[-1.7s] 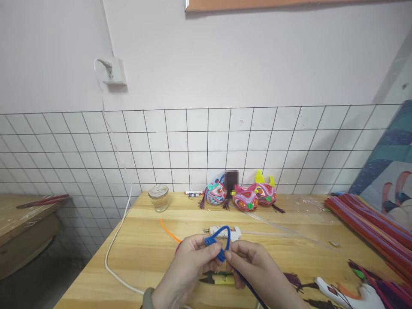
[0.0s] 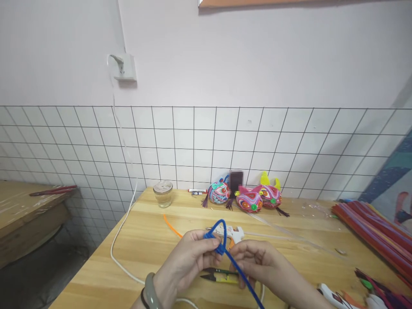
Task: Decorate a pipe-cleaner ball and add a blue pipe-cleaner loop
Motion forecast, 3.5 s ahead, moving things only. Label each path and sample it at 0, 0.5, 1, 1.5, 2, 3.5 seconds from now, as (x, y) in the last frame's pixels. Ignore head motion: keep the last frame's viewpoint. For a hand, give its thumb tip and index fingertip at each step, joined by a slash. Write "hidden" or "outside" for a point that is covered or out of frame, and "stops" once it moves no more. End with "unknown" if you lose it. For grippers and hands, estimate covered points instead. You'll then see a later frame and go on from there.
blue pipe cleaner with loop: (223, 248) (224, 251) (219, 238) (230, 242) (230, 242) (234, 242)
left hand: (222, 242)/(223, 245) (224, 244)/(224, 250) (217, 236)/(218, 235) (231, 243)/(231, 237) (234, 244)/(230, 241) (229, 243)/(227, 247)
right hand: (233, 262)/(229, 258) (234, 264)/(232, 262) (232, 250)/(235, 252) (230, 242)/(228, 244) (232, 239)/(231, 245) (234, 237)/(236, 249)

